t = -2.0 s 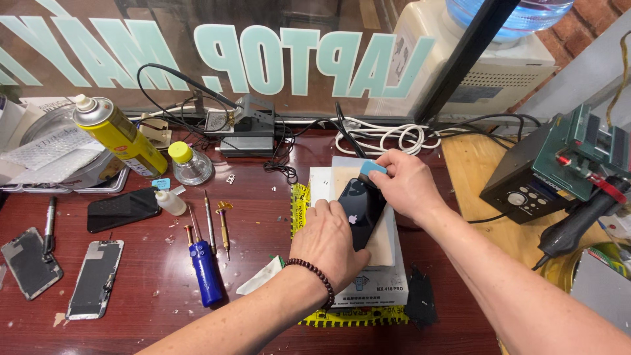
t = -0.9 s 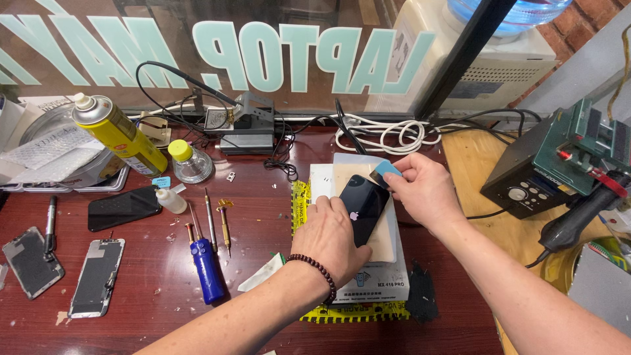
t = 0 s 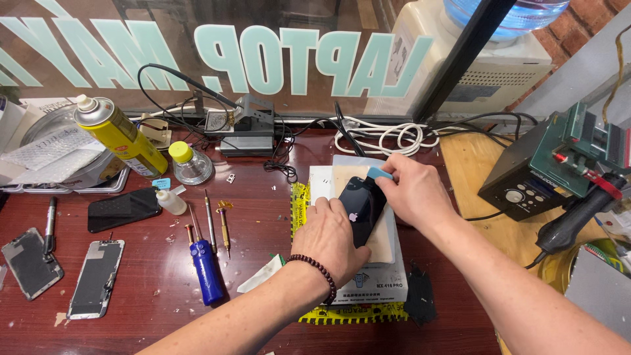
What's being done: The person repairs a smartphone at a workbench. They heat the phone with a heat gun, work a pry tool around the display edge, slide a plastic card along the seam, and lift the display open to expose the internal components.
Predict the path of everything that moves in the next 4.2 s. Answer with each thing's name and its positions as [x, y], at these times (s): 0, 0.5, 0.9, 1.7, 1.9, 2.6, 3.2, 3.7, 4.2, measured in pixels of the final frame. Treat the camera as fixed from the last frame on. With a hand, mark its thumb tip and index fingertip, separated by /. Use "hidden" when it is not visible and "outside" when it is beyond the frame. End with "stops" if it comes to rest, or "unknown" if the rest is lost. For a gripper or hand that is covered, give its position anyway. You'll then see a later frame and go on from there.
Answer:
black smartphone: [359, 213] [357, 212] [358, 213] [348, 219] [352, 220] [351, 193] [345, 190] stops
blue plastic pry card: [379, 175] [377, 176] [403, 167] [396, 268] stops
left hand: [367, 253]/[333, 216] [365, 253]/[333, 216] [364, 251]/[332, 217] [341, 228]/[323, 219] [346, 230]/[333, 220] [349, 166]/[361, 150] [337, 164]/[352, 149] stops
right hand: [380, 181]/[387, 173] [378, 180]/[387, 172] [405, 171]/[405, 169] [396, 230]/[405, 221] [361, 206]/[381, 192] [352, 193]/[343, 167] [347, 223]/[343, 175] [350, 220]/[342, 176] [353, 219]/[343, 177]

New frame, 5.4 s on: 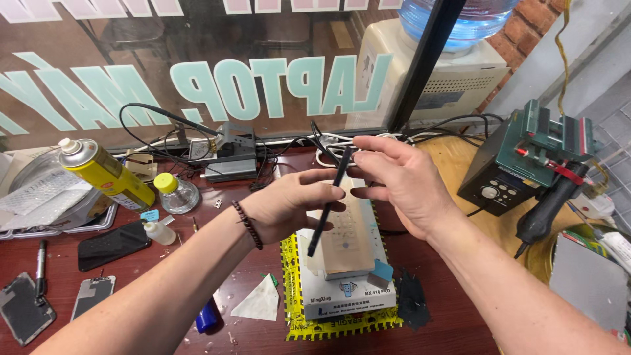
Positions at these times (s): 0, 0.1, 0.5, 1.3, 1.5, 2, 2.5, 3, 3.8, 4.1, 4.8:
black smartphone: [330, 200] [335, 201] [343, 201] [326, 205] [325, 205] [325, 205] [321, 194] [315, 197] [319, 187] [324, 224] [328, 231]
blue plastic pry card: [382, 273] [382, 273] [382, 273] [382, 273] [382, 273] [382, 273] [382, 273] [379, 269] [384, 197] [368, 192] [362, 198]
left hand: [337, 194]/[347, 178] [345, 197]/[353, 180] [353, 199]/[347, 176] [333, 172]/[334, 172] [331, 174]/[330, 171] [331, 176]/[319, 166] [316, 158]/[312, 162] [293, 156]/[300, 175] [323, 189]/[290, 157] [325, 253]/[296, 202] [330, 265]/[303, 218]
right hand: [365, 157]/[356, 142] [357, 159]/[348, 146] [358, 165]/[350, 147] [336, 214]/[331, 155] [337, 226]/[332, 163] [341, 236]/[332, 180] [356, 226]/[349, 206] [377, 282]/[387, 258] [383, 204]/[380, 204] [367, 195]/[366, 191] [362, 200]/[363, 191]

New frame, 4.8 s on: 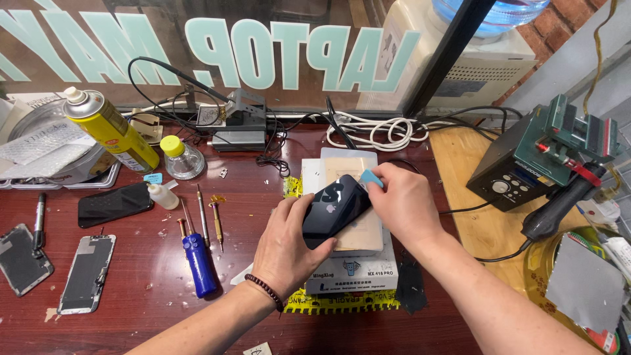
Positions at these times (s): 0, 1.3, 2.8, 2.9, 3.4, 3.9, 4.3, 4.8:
black smartphone: [333, 210] [333, 210] [349, 183] [352, 182] [356, 179] [347, 182] [342, 188] [339, 196]
blue plastic pry card: [371, 179] [374, 175] [379, 268] stops
left hand: [332, 244]/[309, 195] [329, 243]/[310, 194] [352, 208]/[324, 176] [353, 203]/[340, 183] [348, 196]/[344, 181] [317, 177]/[340, 185] [306, 176]/[330, 180] [313, 165]/[326, 176]
right hand: [370, 182]/[371, 174] [372, 180]/[375, 181] [356, 185]/[350, 158] [354, 180]/[353, 154] [357, 175]/[357, 151] [366, 171]/[353, 158] [366, 179]/[350, 167] [417, 171]/[376, 182]

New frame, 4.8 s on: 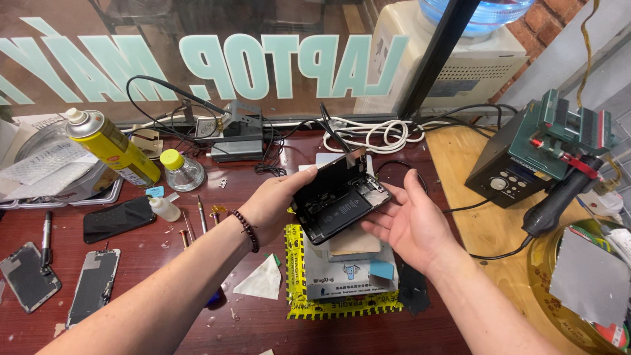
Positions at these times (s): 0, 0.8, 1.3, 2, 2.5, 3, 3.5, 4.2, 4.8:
left hand: [311, 171]/[324, 182] [302, 166]/[316, 177] [290, 166]/[311, 178] [290, 166]/[311, 180] [290, 165]/[311, 180] [290, 165]/[311, 179] [290, 166]/[310, 179] [290, 164]/[312, 180] [290, 167]/[312, 184]
right hand: [414, 172]/[375, 185] [394, 171]/[386, 178] [384, 156]/[373, 176] [383, 156]/[371, 173] [387, 154]/[374, 168] [386, 152]/[373, 170] [385, 152]/[373, 170] [393, 152]/[374, 162] [404, 167]/[382, 199]

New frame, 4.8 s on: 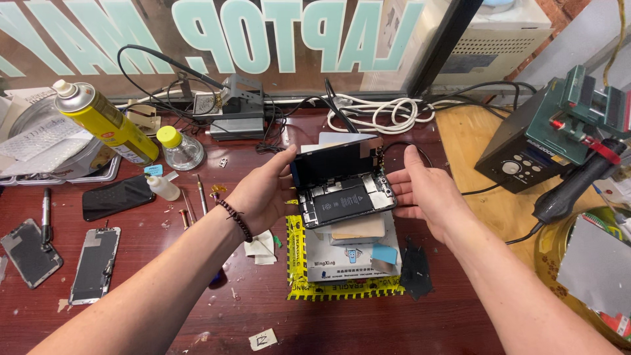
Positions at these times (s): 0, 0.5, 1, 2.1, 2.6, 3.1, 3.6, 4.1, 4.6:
black smartphone: [342, 186] [345, 175] [356, 168] [363, 165] [365, 164] [363, 164] [359, 167] stops
left hand: [292, 147]/[315, 165] [279, 139]/[312, 157] [280, 142]/[317, 161] [287, 134]/[324, 151] [289, 133]/[324, 149] [284, 142]/[312, 163] [282, 142]/[316, 162] [295, 143]/[324, 157] [285, 146]/[319, 162]
right hand: [411, 149]/[387, 182] [426, 129]/[395, 163] [451, 113]/[412, 149] [462, 112]/[420, 147] [464, 112]/[423, 147] [463, 110]/[419, 145] [457, 115]/[418, 149] stops

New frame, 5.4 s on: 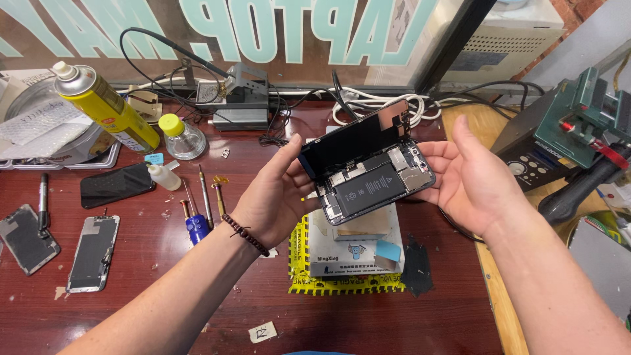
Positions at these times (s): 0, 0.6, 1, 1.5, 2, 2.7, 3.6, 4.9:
black smartphone: [366, 166] [364, 164] [361, 166] [363, 168] [364, 174] [356, 177] stops
left hand: [293, 138]/[325, 157] [290, 140]/[319, 160] [289, 145]/[322, 162] [292, 145]/[325, 164] [298, 146]/[328, 165] [290, 156]/[320, 173] [290, 157]/[321, 172] [288, 154]/[315, 173]
right hand: [463, 117]/[418, 147] [470, 112]/[421, 144] [464, 115]/[416, 147] [462, 121]/[417, 150] [457, 128]/[408, 156] [443, 127]/[402, 153] [448, 124]/[403, 153] [448, 126]/[402, 155]

